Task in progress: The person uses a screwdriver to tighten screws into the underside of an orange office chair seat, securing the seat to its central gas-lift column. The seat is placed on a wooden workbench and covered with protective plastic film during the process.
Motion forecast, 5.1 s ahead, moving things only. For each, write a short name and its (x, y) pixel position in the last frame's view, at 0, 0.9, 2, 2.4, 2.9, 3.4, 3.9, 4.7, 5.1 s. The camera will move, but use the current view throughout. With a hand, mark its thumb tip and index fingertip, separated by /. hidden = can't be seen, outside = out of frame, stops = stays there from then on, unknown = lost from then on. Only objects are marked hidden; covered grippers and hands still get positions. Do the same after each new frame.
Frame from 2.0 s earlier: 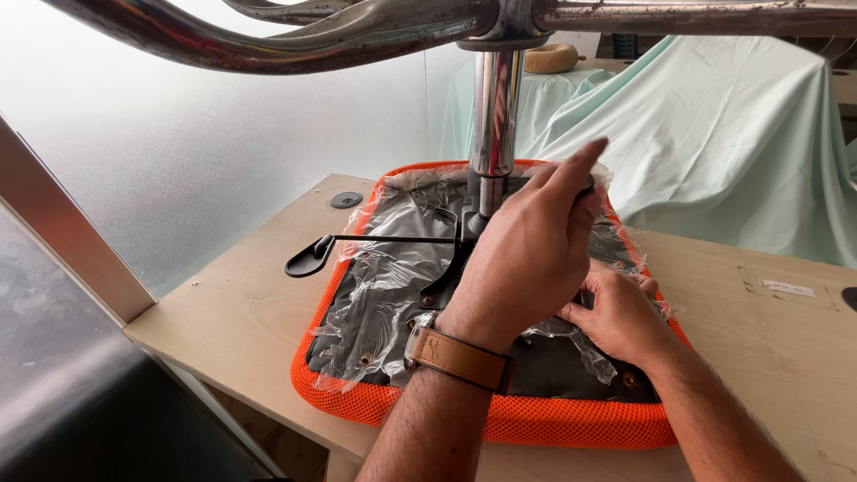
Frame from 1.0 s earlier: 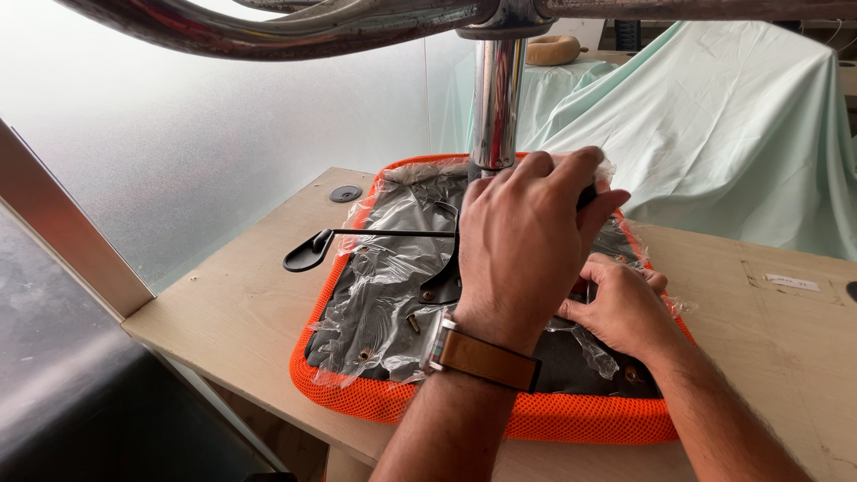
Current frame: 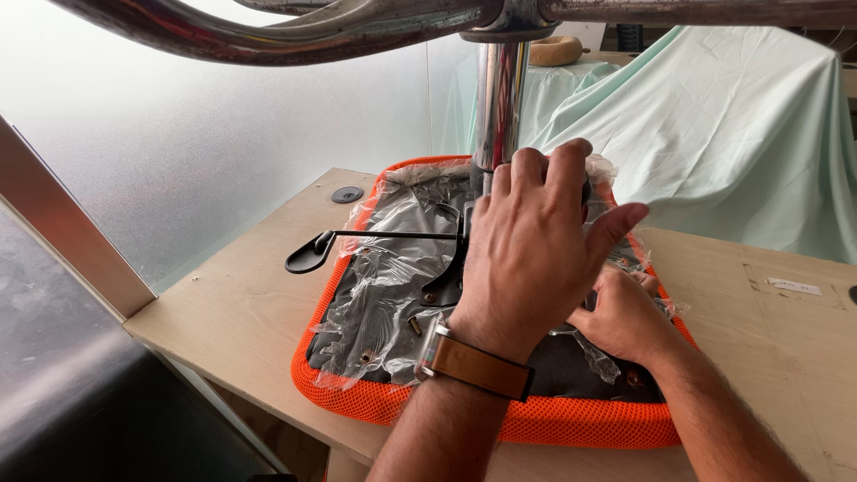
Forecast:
black and red screwdriver: (584, 195) (593, 206) (570, 187) (569, 195) (579, 185) (584, 196) (588, 194) (585, 188) (606, 179)
left hand: (636, 211)/(578, 153) (639, 204)/(596, 171) (608, 190)/(575, 148) (623, 201)/(572, 167) (611, 189)/(592, 130) (621, 196)/(598, 145) (629, 198)/(601, 147) (621, 188)/(597, 145) (624, 185)/(616, 136)
right hand: (550, 311)/(567, 294) (557, 305)/(562, 274) (550, 308)/(570, 298) (553, 307)/(554, 293) (556, 303)/(560, 287) (549, 310)/(564, 286) (548, 303)/(552, 291) (557, 304)/(558, 298) (562, 305)/(576, 298)

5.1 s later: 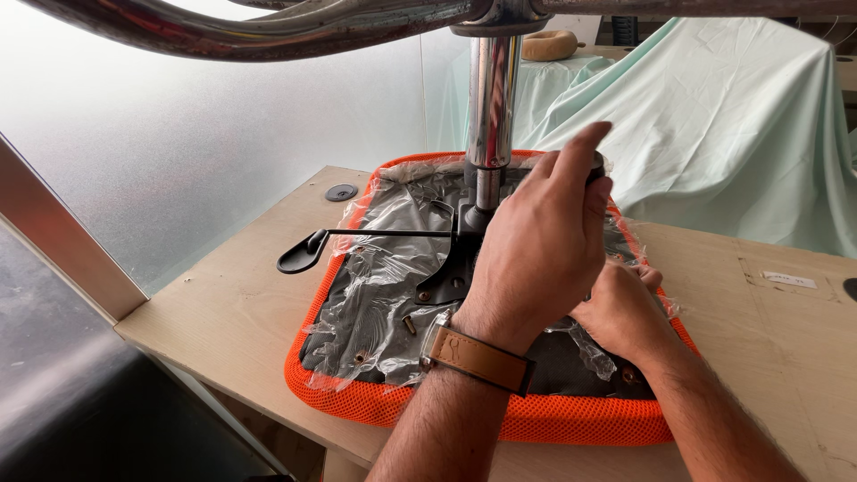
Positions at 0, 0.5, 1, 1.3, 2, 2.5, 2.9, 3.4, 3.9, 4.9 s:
black and red screwdriver: (595, 174) (598, 184) (545, 162) (566, 171) (572, 180) (539, 189) stops
left hand: (612, 180)/(605, 130) (620, 196)/(617, 128) (589, 158)/(554, 106) (609, 173)/(576, 107) (615, 185)/(583, 116) (564, 193)/(543, 133) (565, 196)/(546, 144) stops
right hand: (555, 301)/(570, 294) (547, 301)/(563, 280) (548, 300)/(549, 291) (545, 304)/(568, 290) (550, 304)/(571, 294) (544, 302)/(568, 293) (543, 302)/(552, 283) (546, 303)/(546, 288) (542, 299)/(546, 287) (545, 300)/(556, 290)

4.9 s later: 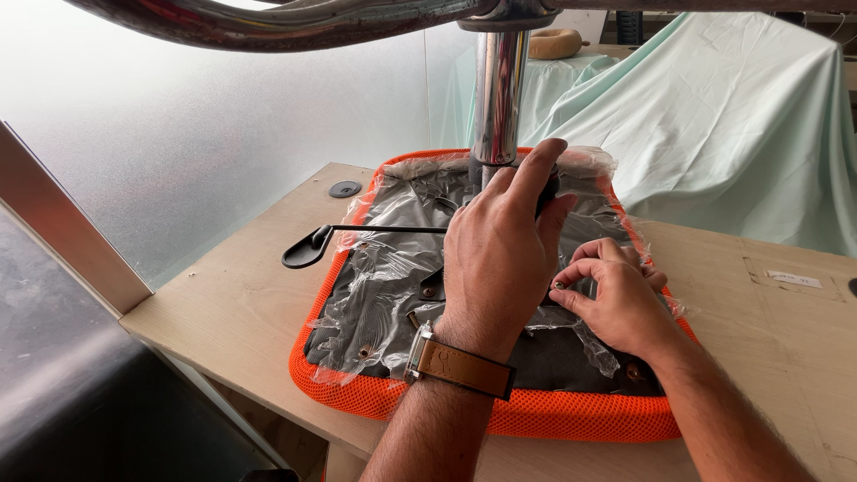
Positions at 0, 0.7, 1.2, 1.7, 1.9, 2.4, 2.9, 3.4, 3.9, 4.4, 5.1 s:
black and red screwdriver: (549, 191) (546, 191) (547, 192) (547, 190) (547, 191) (544, 191) (543, 189) (542, 190) (537, 190) (537, 190) (613, 191)
small metal screw: (558, 285) (558, 285) (561, 284) (562, 284) (557, 284) (578, 264) (664, 329) (687, 356) (690, 340) (650, 353) (646, 353)
left hand: (571, 197)/(553, 142) (569, 195)/(551, 139) (570, 198)/(553, 141) (569, 196)/(552, 139) (568, 197)/(551, 140) (567, 197)/(548, 138) (565, 202)/(546, 139) (566, 202)/(548, 137) (564, 201)/(539, 145) (562, 201)/(538, 147) (651, 207)/(615, 141)
right hand: (550, 298)/(560, 289) (547, 303)/(559, 281) (553, 297)/(557, 281) (550, 294)/(555, 284) (552, 306)/(564, 282) (572, 277)/(570, 271) (658, 347)/(664, 337) (690, 374)/(684, 360) (694, 356)/(684, 342) (651, 373)/(643, 359) (645, 371)/(649, 365)

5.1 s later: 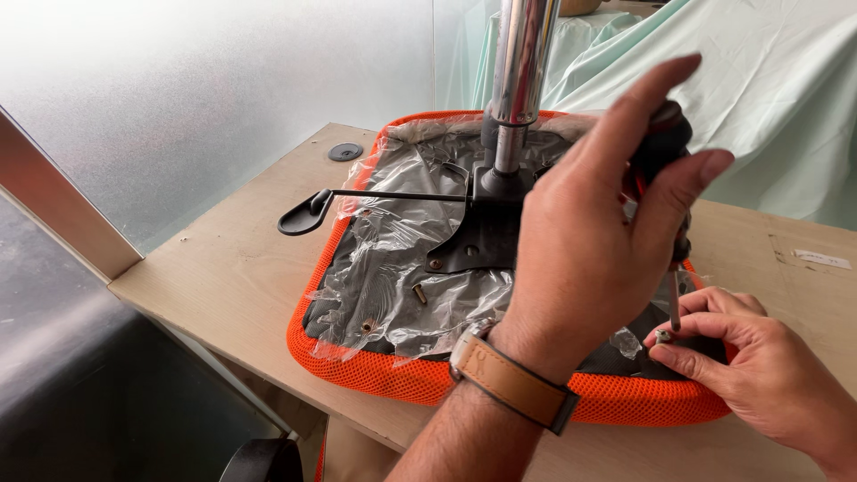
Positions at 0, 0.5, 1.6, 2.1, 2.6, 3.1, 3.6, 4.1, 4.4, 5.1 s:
black and red screwdriver: (659, 158) (692, 162) (720, 161) (739, 145) (841, 176) (850, 151) (824, 156) (840, 150) (847, 157) (751, 181)
left hand: (705, 178)/(667, 95) (745, 188)/(704, 112) (753, 207)/(733, 115) (757, 173)/(739, 81) outside outside outside/(840, 105) outside/(856, 109) outside (847, 189)/(815, 130)
right hand: (661, 356)/(664, 349) (657, 357)/(653, 340) (661, 362)/(655, 342) (661, 362)/(665, 346) (653, 351)/(662, 331) (649, 356)/(658, 343) (651, 344)/(658, 338) (651, 351)/(652, 336) (646, 351)/(645, 334) (642, 362)/(645, 344)

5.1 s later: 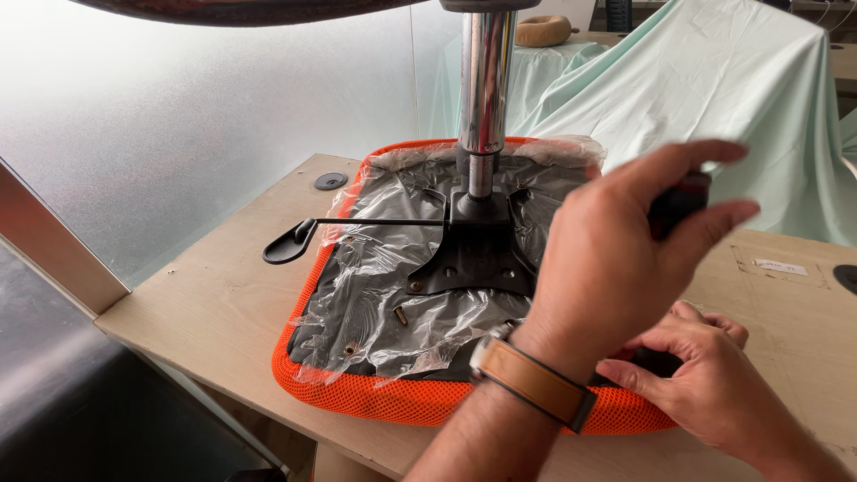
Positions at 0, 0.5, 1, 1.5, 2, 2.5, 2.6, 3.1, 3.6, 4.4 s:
black and red screwdriver: (676, 206) (597, 189) (602, 200) (600, 205) (605, 201) (608, 202) (608, 203) (663, 166) (665, 175) (667, 172)
small metal screw: hidden (604, 354) (643, 353) (625, 359) (627, 360) (631, 363) (631, 363) hidden hidden hidden
left hand: (751, 213)/(724, 162) (641, 164)/(618, 159) (623, 219)/(599, 159) (621, 222)/(593, 165) (624, 226)/(598, 168) (630, 229)/(601, 167) (628, 229)/(599, 166) (688, 192)/(648, 143) (702, 189)/(658, 136) (708, 183)/(666, 129)
right hand: (613, 376)/(616, 358) (614, 363)/(604, 353) (652, 362)/(653, 336) (635, 367)/(630, 348) (641, 369)/(632, 350) (641, 372)/(633, 353) (643, 372)/(637, 353) (641, 366)/(636, 353) (633, 371)/(627, 355) (633, 372)/(626, 353)

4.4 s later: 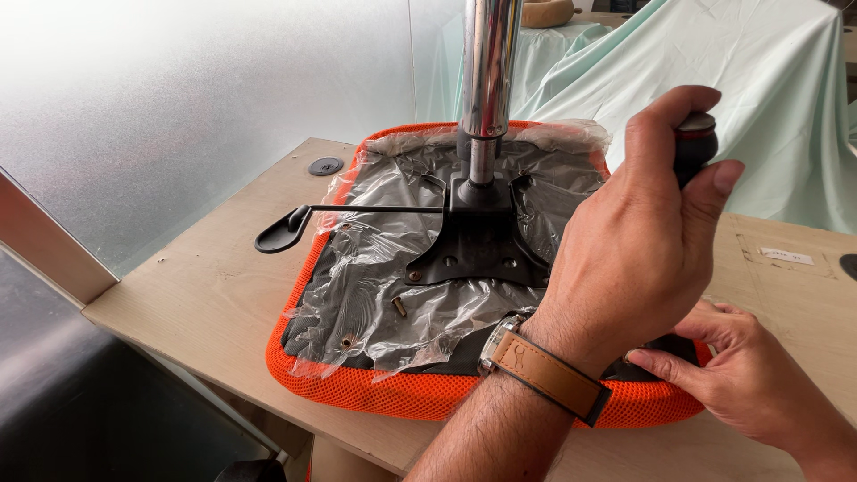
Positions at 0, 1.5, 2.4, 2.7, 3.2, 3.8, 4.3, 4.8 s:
black and red screwdriver: (691, 153) (750, 160) (807, 146) (743, 158) (822, 158) (724, 170) (705, 167) (693, 167)
left hand: (737, 164)/(690, 107) (794, 181)/(782, 93) (847, 166)/(813, 150) (811, 165)/(784, 122) (849, 171)/(827, 149) (810, 167)/(768, 126) (780, 183)/(719, 129) (734, 185)/(726, 104)
right hand: (639, 362)/(632, 343) (620, 351)/(614, 333) (623, 345)/(617, 342) (622, 351)/(617, 341) (619, 351)/(621, 338) (617, 360)/(617, 345) (616, 352)/(624, 335) (623, 356)/(627, 341)

